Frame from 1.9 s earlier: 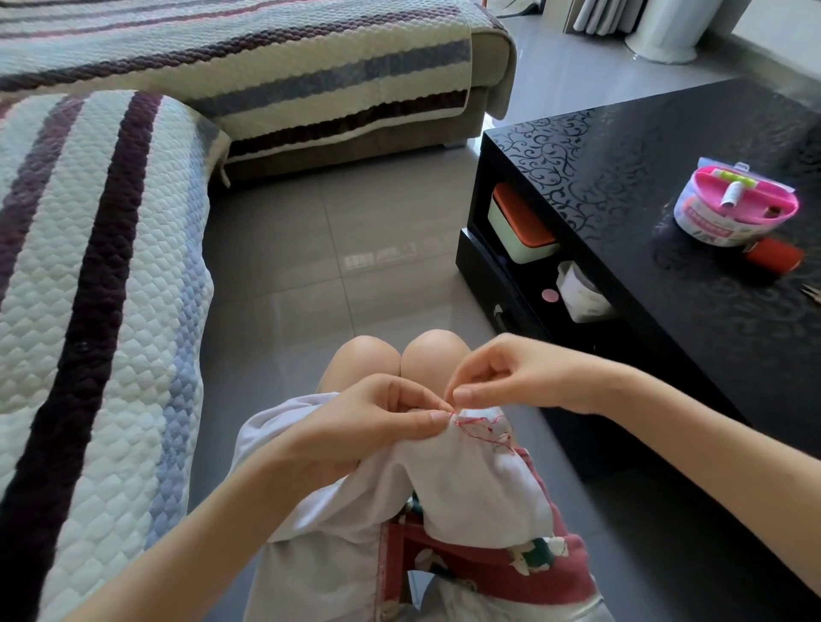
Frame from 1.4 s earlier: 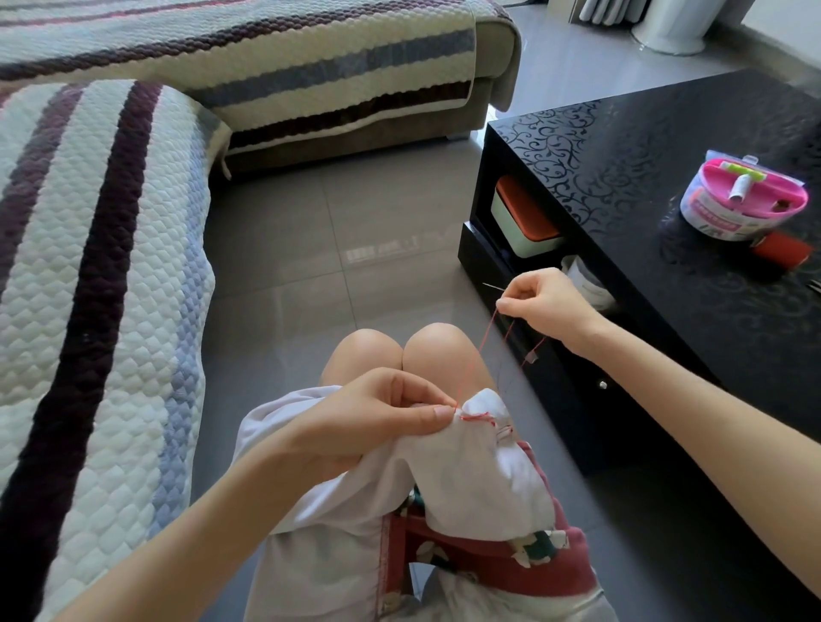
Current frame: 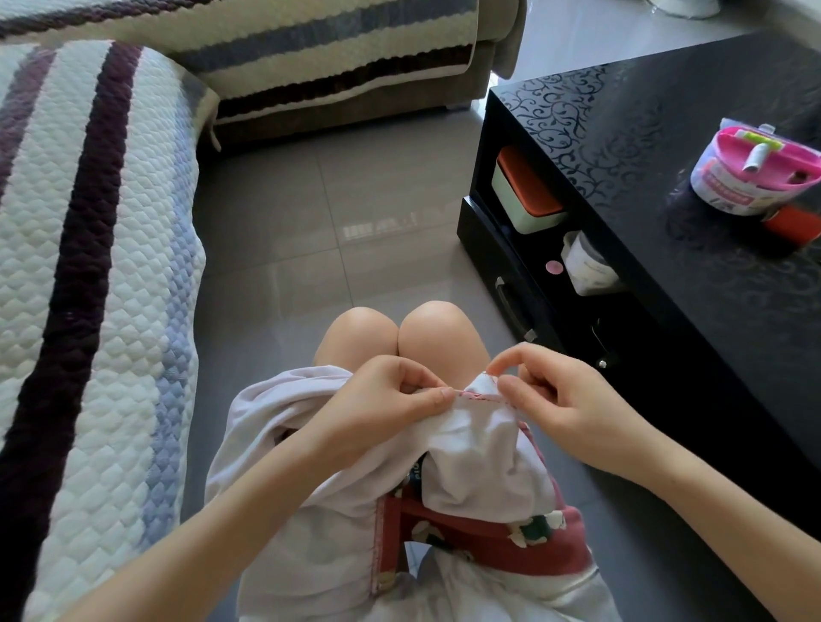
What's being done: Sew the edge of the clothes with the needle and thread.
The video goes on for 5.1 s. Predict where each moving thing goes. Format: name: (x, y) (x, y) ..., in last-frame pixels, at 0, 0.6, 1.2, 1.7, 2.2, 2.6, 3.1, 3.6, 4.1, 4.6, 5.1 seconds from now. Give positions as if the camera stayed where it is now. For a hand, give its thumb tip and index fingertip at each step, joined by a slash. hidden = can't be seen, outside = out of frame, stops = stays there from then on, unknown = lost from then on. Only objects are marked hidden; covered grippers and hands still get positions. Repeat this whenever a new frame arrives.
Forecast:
sewing needle with red thread: (493, 376) (476, 399) (473, 399) (476, 394) (471, 398) (472, 399) (468, 392) (452, 385) (446, 387) (597, 205) (452, 367)
left hand: (453, 391)/(453, 406) (449, 386)/(455, 403) (459, 390)/(457, 405) (462, 391)/(465, 405) (456, 398)/(467, 410) (457, 397)/(464, 412) (457, 383)/(466, 403) (468, 383)/(468, 400) (456, 381)/(447, 419) (450, 392)/(461, 401) (447, 381)/(463, 392)
right hand: (493, 382)/(492, 388) (495, 406)/(492, 420) (486, 402)/(482, 415) (483, 396)/(478, 407) (476, 404)/(476, 412) (486, 402)/(478, 409) (480, 397)/(486, 411) (457, 378)/(455, 376) (450, 357)/(443, 373) (606, 212)/(607, 209) (439, 368)/(446, 382)

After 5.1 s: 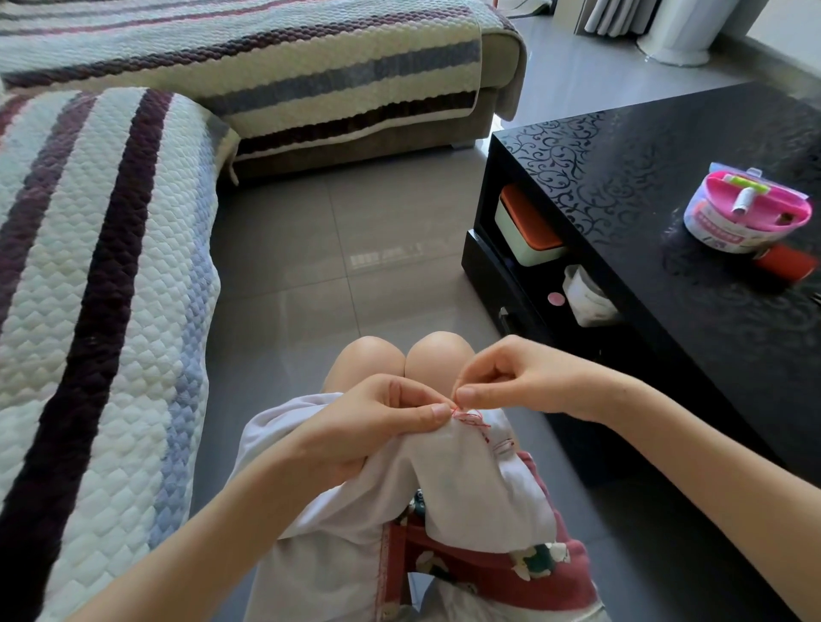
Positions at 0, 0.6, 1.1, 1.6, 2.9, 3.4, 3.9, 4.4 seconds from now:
sewing needle with red thread: (457, 396) (527, 313) (472, 344) (498, 414) (470, 439) (466, 435) (469, 430) (464, 427)
left hand: (452, 410)/(467, 421) (449, 417)/(464, 429) (446, 413)/(460, 424) (451, 430)/(448, 445) (448, 429)/(453, 439) (455, 430)/(455, 443) (452, 427)/(463, 444) (457, 425)/(464, 443)
right hand: (444, 397)/(451, 411) (529, 319)/(532, 329) (472, 347)/(467, 351) (477, 440)/(504, 458) (484, 446)/(488, 458) (479, 444)/(479, 456) (482, 439)/(472, 445) (472, 436)/(472, 440)

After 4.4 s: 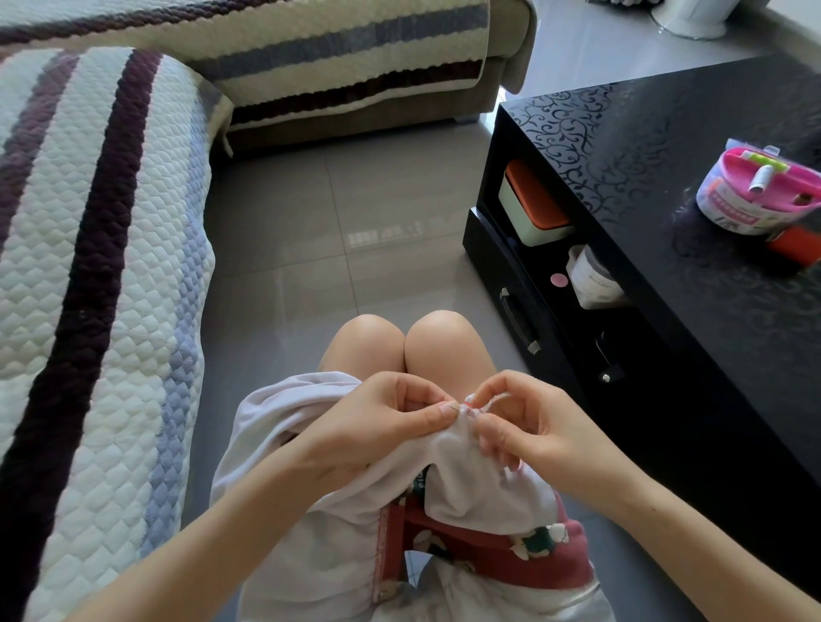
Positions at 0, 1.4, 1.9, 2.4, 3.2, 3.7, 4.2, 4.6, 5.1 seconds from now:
sewing needle with red thread: (467, 408) (510, 308) (611, 243) (467, 379) (531, 317) (471, 393) (515, 410) (505, 405) (478, 417)
left hand: (461, 406)/(468, 425) (467, 395)/(471, 409) (456, 404)/(467, 414) (458, 400)/(471, 409) (453, 408)/(464, 418) (446, 395)/(454, 407) (462, 417)/(453, 431) (459, 409)/(455, 423) (457, 410)/(457, 422)
right hand: (475, 417)/(475, 421) (507, 314)/(509, 323) (601, 243)/(597, 243) (456, 390)/(471, 406) (534, 320)/(541, 324) (456, 416)/(465, 427) (491, 432)/(522, 444) (505, 409)/(506, 424) (494, 422)/(494, 444)

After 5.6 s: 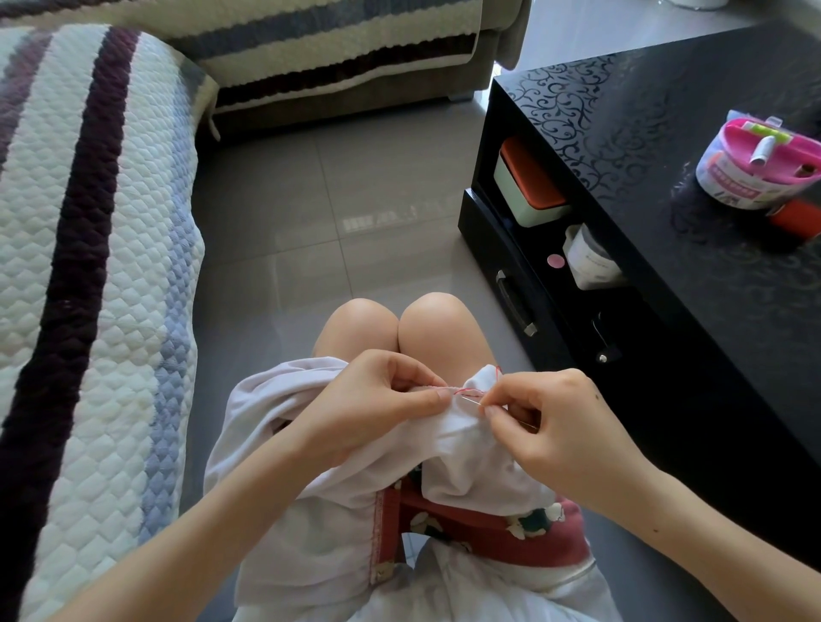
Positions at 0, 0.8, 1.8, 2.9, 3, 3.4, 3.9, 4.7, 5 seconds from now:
sewing needle with red thread: (472, 399) (466, 405) (466, 402) (441, 387) (438, 388) (479, 304) (627, 190) (476, 307) (518, 296)
right hand: (489, 405)/(489, 424) (473, 412)/(478, 429) (482, 411)/(468, 414) (440, 372)/(438, 382) (442, 371)/(435, 383) (476, 302)/(473, 311) (622, 192)/(617, 192) (469, 310)/(480, 325) (520, 296)/(527, 309)

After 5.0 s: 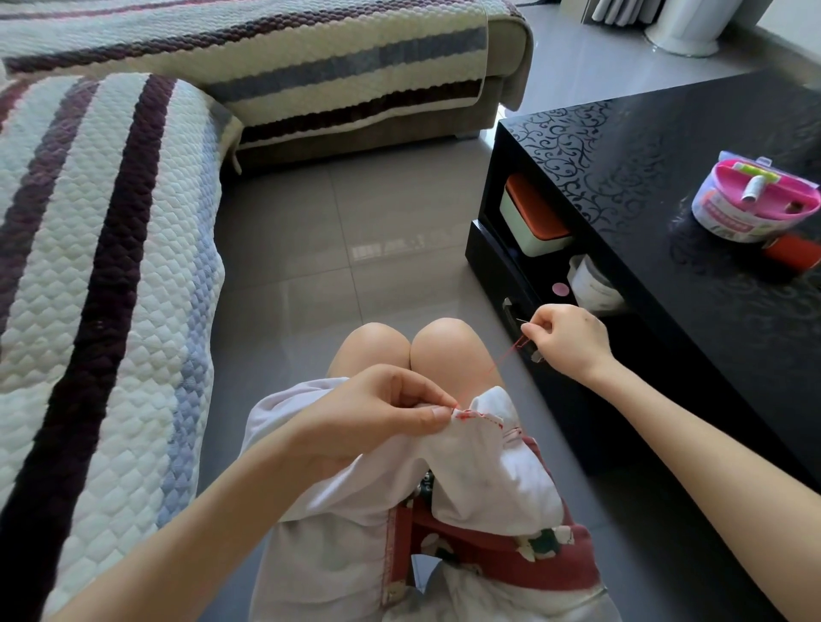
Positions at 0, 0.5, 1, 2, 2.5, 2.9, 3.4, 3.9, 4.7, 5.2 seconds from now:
sewing needle with red thread: (525, 322) (489, 330) (519, 400) (522, 387) (518, 382) (502, 387) (501, 384) (479, 408) stops
left hand: (449, 417)/(461, 418) (454, 416)/(459, 416) (438, 427)/(431, 416) (417, 400)/(419, 405) (478, 402)/(470, 414) (472, 396)/(474, 406) (459, 390)/(463, 404) (458, 387)/(461, 400) (457, 395)/(462, 407) (459, 400)/(464, 409)
right hand: (526, 321)/(533, 334) (484, 335)/(485, 342) (503, 429)/(544, 436) (499, 416)/(520, 421) (497, 414)/(517, 419) (476, 405)/(494, 415) (501, 391)/(497, 393) (495, 417)/(492, 426) (491, 415)/(493, 429) (493, 410)/(481, 421)

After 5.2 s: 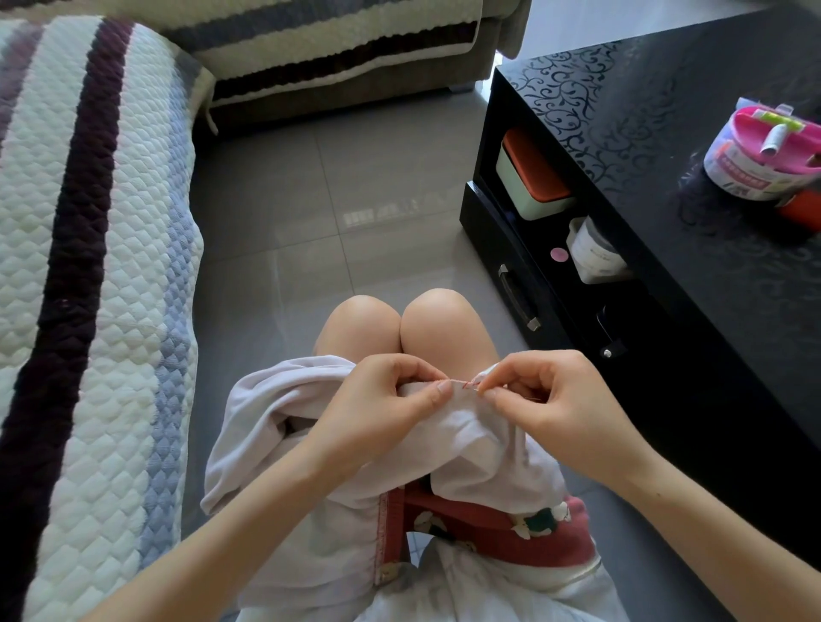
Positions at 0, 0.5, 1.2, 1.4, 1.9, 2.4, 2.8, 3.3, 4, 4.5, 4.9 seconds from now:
sewing needle with red thread: (471, 386) (470, 386) (461, 383) (456, 386) (499, 273) (521, 236) (456, 373) (520, 277) (476, 368) (452, 390) (452, 390)
left hand: (450, 379)/(456, 390) (460, 390)/(467, 402) (468, 388)/(470, 397) (474, 391)/(473, 403) (470, 388)/(467, 402) (453, 394)/(457, 399) (456, 395)/(458, 399) (446, 400)/(452, 407) (429, 384)/(434, 397) (426, 374)/(434, 388) (426, 375)/(433, 387)
right hand: (487, 391)/(474, 403) (473, 405)/(478, 400) (461, 383)/(463, 376) (455, 380)/(455, 384) (491, 285)/(496, 298) (518, 247)/(515, 251) (446, 378)/(453, 393) (528, 282)/(531, 288) (456, 388)/(471, 400) (467, 398)/(466, 418) (466, 397)/(468, 416)

